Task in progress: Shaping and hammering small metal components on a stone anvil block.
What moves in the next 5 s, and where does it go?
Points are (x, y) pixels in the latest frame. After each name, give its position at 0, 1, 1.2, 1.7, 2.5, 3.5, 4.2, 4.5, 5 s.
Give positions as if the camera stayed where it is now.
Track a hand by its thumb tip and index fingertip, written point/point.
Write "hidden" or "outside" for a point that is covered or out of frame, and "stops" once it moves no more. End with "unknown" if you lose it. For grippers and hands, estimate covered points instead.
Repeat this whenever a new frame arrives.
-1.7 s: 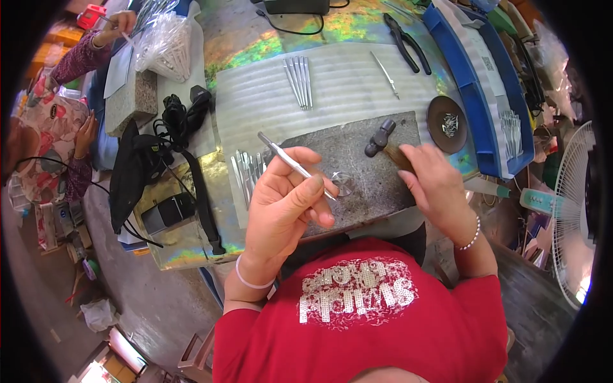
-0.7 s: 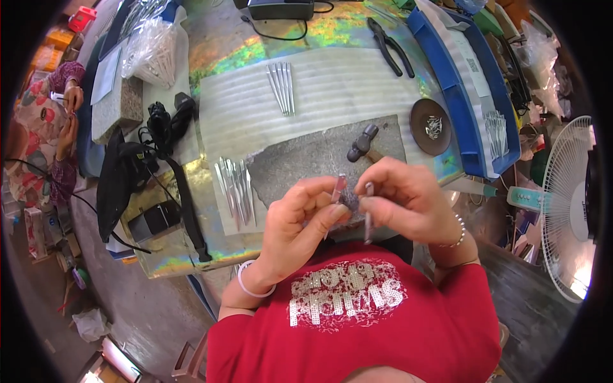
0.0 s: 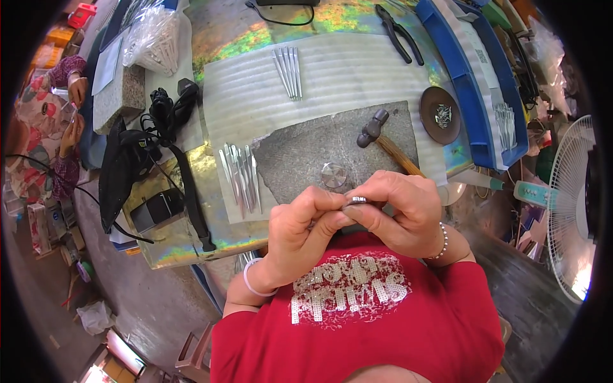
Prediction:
silver compass leg with thumbscrew: (361, 201) (361, 218) (364, 218) (366, 221) (374, 43) (385, 57) stops
slim silver compass leg: (352, 202) (359, 216) (361, 217) (361, 223) (288, 185) (347, 221) (342, 205) (251, 139) (272, 77)
left hand: (344, 214)/(341, 205) (371, 205)/(359, 201) (375, 207)/(360, 204) (381, 213)/(360, 210) (277, 183)/(272, 176) (348, 232)/(345, 221) (337, 217)/(333, 204) (217, 142)/(226, 135) (277, 61)/(266, 54)
right hand: (349, 211)/(355, 197) (364, 167)/(371, 181) (369, 168)/(374, 182) (377, 171)/(380, 185) (367, 52)/(367, 40) (341, 198)/(338, 201) (349, 181)/(338, 184) (352, 190)/(350, 153) (355, 203)/(356, 194)

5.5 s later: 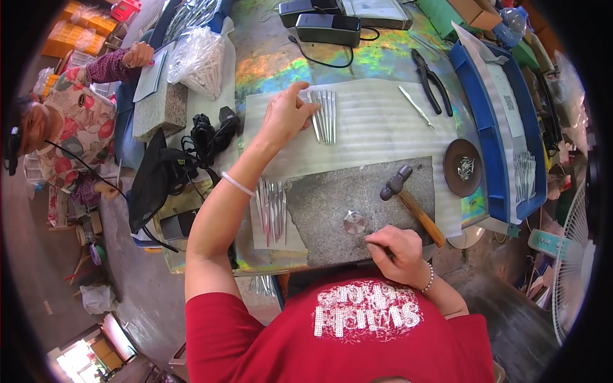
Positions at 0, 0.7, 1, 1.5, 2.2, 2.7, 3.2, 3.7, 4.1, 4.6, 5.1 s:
ball-peen hammer with wooden handle: (413, 205) (413, 205) (415, 203) (476, 177) (462, 153) (490, 168) (406, 240) (391, 250) (394, 226) (386, 214) (396, 222)
slim silver compass leg: hidden (253, 203) (268, 212) (308, 234) (301, 232) (308, 240) (341, 233) (336, 239) (310, 236) (312, 225) (316, 230)
tiny steel needle pin: hidden hidden hidden hidden hidden hidden (372, 257) (364, 252) (347, 250) hidden hidden
left hand: (315, 110)/(309, 93) (254, 202)/(251, 181) (241, 202)/(237, 179) (308, 235)/(298, 219) (316, 234)/(317, 223) (315, 243)/(306, 233) (341, 241)/(351, 235) (337, 241)/(345, 239) (318, 240)/(323, 236) (337, 228)/(340, 226) (341, 228)/(341, 226)
right hand: (370, 246)/(370, 240) (370, 245)/(371, 239) (420, 223)/(425, 200) (469, 180)/(471, 174) (461, 162)/(465, 161) (473, 171)/(474, 164) (379, 258)/(380, 251) (366, 257)/(375, 245) (365, 252)/(376, 224) (377, 231)/(379, 205) (381, 238)/(381, 216)

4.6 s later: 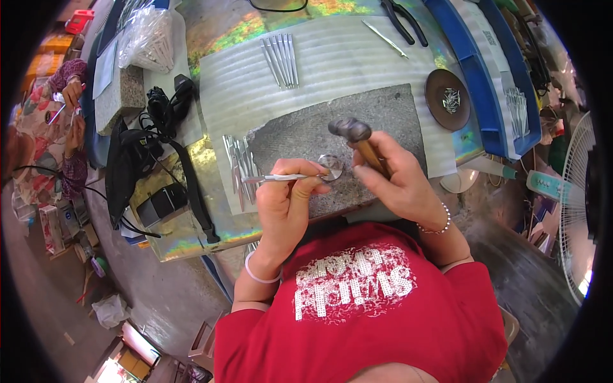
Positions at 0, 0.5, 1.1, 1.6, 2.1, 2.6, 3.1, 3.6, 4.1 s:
ball-peen hammer with wooden handle: (366, 150) (378, 159) (380, 157) (354, 210) (411, 252) (503, 355) (377, 232) (391, 128) (386, 136)
slim silver compass leg: (283, 177) (289, 182) (311, 197) (327, 190) (341, 182) (347, 182) (311, 173) (259, 162) (274, 158)
left hand: (312, 176)/(315, 173) (317, 176)/(317, 174) (320, 184)/(326, 174) (332, 193)/(340, 175) (336, 189)/(335, 177) (328, 186)/(335, 176) (330, 181)/(337, 176) (275, 165)/(290, 167) (297, 169)/(293, 145)
right hand: (359, 173)/(356, 143) (366, 180)/(361, 155) (368, 183)/(362, 156) (365, 230)/(356, 192) (416, 253)/(410, 222) (436, 273)/(431, 246) (422, 258)/(413, 219) (409, 154)/(402, 118) (393, 47)/(390, 30)

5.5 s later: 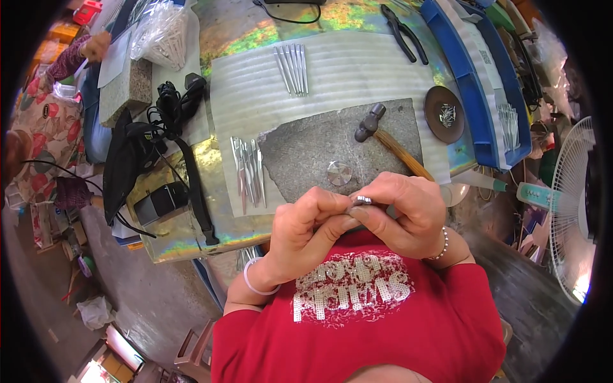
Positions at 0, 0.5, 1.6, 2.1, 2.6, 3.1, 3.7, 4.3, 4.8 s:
ball-peen hammer with wooden handle: (391, 145) (391, 145) (391, 145) (391, 145) (391, 145) (389, 145) (397, 178) (400, 200) (406, 224)
silver compass leg with thumbscrew: (366, 200) (360, 197) (362, 214) (398, 65) (380, 60) stops
slim silver compass leg: (357, 201) (350, 211) (356, 219) (294, 199) (290, 180) (300, 174) (336, 199) (347, 191) (347, 188)
left hand: (349, 219)/(346, 205) (357, 218)/(349, 212) (370, 208)/(357, 200) (311, 199)/(299, 187) (316, 190)/(316, 181) (323, 179)/(324, 174) (333, 190)/(340, 178) (335, 191)/(347, 178) (341, 191)/(343, 181)
right hand: (355, 212)/(359, 197) (359, 201)/(362, 196) (363, 167)/(371, 180) (382, 33)/(390, 40) (400, 146)/(399, 118) (402, 171)/(399, 141) (380, 202)/(379, 176) (399, 230)/(397, 185) (410, 238)/(407, 197)

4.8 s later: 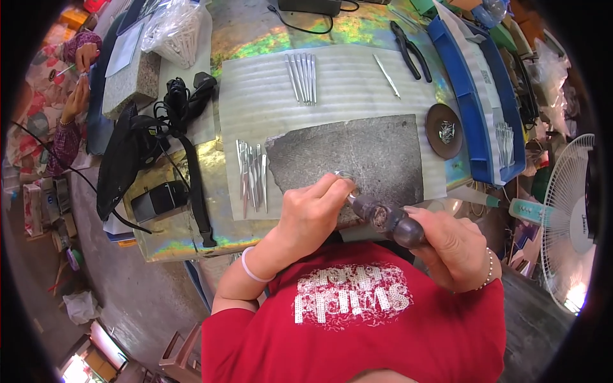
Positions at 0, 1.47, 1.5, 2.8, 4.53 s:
ball-peen hammer with wooden handle: (410, 233) (396, 160) stops
silver compass leg with thumbscrew: (387, 76) (387, 76) (387, 76) (381, 202) (382, 213)
slim silver compass leg: (350, 197) (309, 177) (309, 179) (368, 203) (377, 217)
left hand: (343, 201)/(347, 190) (328, 190)/(325, 165) (326, 191)/(328, 175) (363, 221)/(362, 208) (395, 213)/(377, 210)
right hand: (411, 247)/(412, 207) (400, 97)/(401, 80) (396, 85)/(397, 72) (374, 212)/(380, 200) (395, 173)/(393, 180)

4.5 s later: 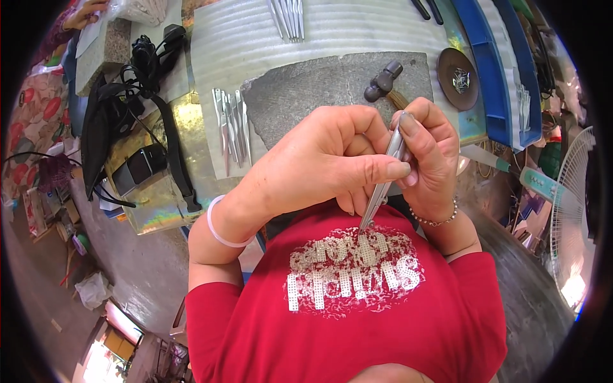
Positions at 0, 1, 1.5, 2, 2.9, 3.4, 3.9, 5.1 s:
silver compass leg with thumbscrew: (390, 168) (397, 163) (403, 156) (407, 149) (425, 151) (417, 148) (346, 179) (430, 19)
slim silver compass leg: (383, 172) (391, 169) (399, 160) (403, 150) (423, 153) (411, 149) (340, 184) (274, 162)
left hand: (407, 169)/(383, 164) (415, 172)/(391, 161) (426, 149)/(394, 150) (424, 137)/(396, 136) (435, 131)/(419, 138) (425, 156)/(413, 141) (351, 190)/(350, 171) (299, 157)/(277, 147)
right hand: (406, 117)/(404, 125) (427, 123)/(418, 126) (427, 105)/(421, 118) (425, 92)/(419, 100) (426, 98)/(423, 109) (414, 103)/(409, 114) (333, 132)/(338, 146) outside

